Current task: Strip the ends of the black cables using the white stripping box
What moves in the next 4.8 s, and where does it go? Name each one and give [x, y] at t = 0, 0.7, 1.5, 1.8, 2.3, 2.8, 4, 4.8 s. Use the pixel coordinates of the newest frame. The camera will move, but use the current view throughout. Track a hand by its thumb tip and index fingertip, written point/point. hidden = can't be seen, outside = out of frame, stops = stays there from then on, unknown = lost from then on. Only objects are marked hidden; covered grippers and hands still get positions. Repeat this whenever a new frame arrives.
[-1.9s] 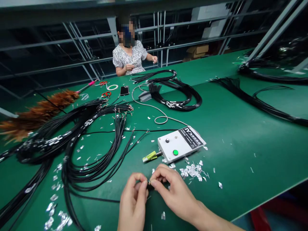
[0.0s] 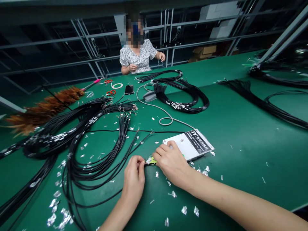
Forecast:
black cable: [91, 205] [88, 216] [85, 216] [87, 215] [103, 191] stops
black cable: hidden hidden hidden hidden hidden [85, 224] [97, 217] [94, 205]
left hand: [143, 160]/[145, 165] [138, 163]/[138, 167] [141, 198]/[144, 195] [135, 196]/[139, 196] [115, 146]/[112, 141] [129, 209]/[134, 205] [152, 199]/[154, 204] [150, 186]/[151, 177]
right hand: [157, 157]/[157, 160] [190, 166]/[186, 171] [150, 180]/[152, 187] [163, 171]/[164, 178] [176, 172]/[172, 189] [167, 179]/[160, 185] [164, 200]/[157, 205] [151, 181]/[154, 186]

